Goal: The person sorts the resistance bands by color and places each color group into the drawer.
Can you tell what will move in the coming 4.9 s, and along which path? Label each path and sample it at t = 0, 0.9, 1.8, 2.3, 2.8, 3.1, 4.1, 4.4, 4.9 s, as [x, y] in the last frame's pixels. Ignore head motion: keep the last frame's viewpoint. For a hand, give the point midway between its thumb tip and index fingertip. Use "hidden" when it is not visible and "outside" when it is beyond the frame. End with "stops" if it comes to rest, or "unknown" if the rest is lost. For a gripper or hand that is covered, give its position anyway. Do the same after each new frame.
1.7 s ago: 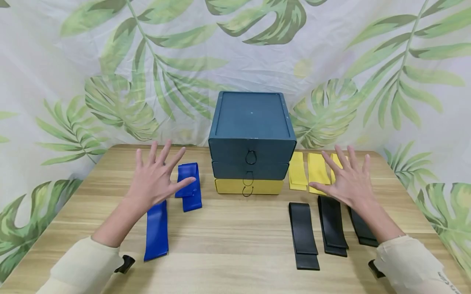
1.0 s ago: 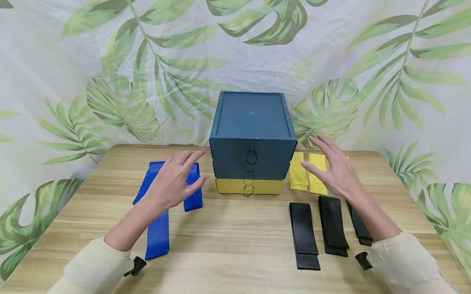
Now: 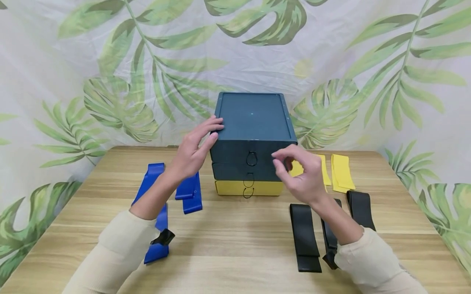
teal drawer with loop pull: [253, 152] [254, 155] [254, 159] [254, 163] [255, 165] [254, 167] [255, 178] stops
right hand: [266, 158] [241, 171] [242, 179] [243, 185] [243, 189] [244, 192] [247, 206] stops

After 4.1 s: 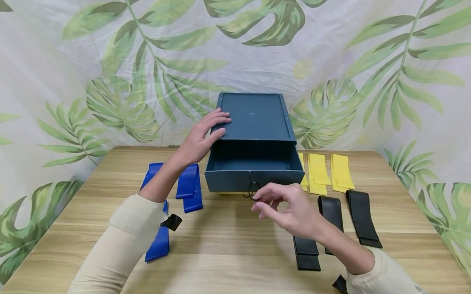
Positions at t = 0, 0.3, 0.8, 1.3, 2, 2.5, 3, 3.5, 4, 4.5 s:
black resistance band: [306, 247] [306, 247] [306, 247] [306, 247] [306, 247] [306, 247] [305, 234] [305, 234] [303, 230] [302, 227]
right hand: [246, 204] [246, 203] [247, 204] [256, 201] [300, 183] [291, 200] [289, 206] [288, 205] [289, 202] [290, 200]

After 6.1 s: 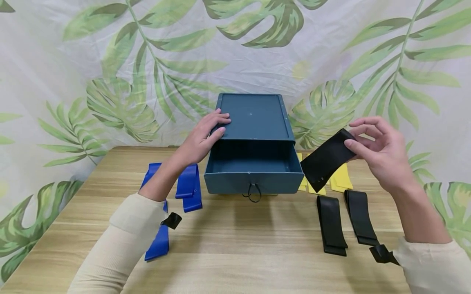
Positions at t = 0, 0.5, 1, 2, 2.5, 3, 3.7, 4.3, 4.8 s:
black resistance band: [328, 159] [334, 154] [338, 147] [320, 121] [285, 123] [243, 131] [238, 137] [232, 148] [248, 159]
right hand: [337, 137] [346, 131] [356, 123] [333, 100] [289, 94] [243, 106] [230, 114] [232, 131] [254, 149]

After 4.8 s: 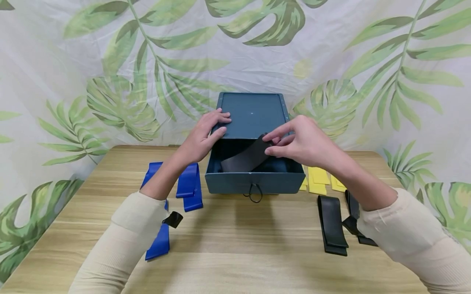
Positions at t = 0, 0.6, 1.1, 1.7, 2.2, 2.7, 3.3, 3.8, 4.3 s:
black resistance band: [249, 158] [257, 165] [260, 164] stops
black resistance band: [332, 225] [332, 225] [332, 225] [332, 225] [332, 225] [332, 225] [334, 226] [329, 213] [333, 185]
right hand: [255, 147] [265, 159] [267, 159] [284, 152] [311, 172] [319, 194] [319, 201] [320, 192] [329, 164]

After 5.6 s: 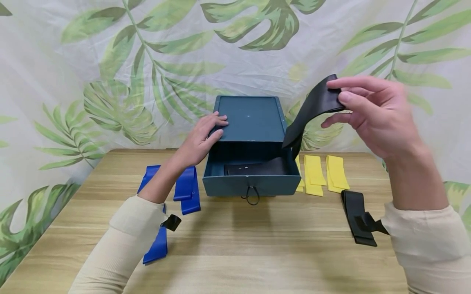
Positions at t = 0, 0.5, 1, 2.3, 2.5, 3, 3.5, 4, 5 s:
black resistance band: [308, 112] [278, 114] [254, 128] [245, 161] [248, 162] [252, 167] stops
right hand: [325, 95] [288, 102] [259, 116] [249, 149] [254, 153] [261, 162] [260, 160] [280, 147] [336, 170]

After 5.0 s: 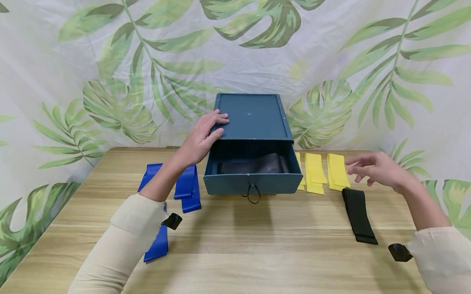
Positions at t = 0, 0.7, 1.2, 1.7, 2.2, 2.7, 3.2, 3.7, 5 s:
black resistance band: [358, 215] [358, 215] [355, 219] [354, 220] [344, 209] hidden [320, 157] [324, 135] [268, 121]
right hand: [337, 168] [345, 181] [344, 191] [345, 190] [346, 183] [341, 159] [334, 135] [333, 116] [278, 104]

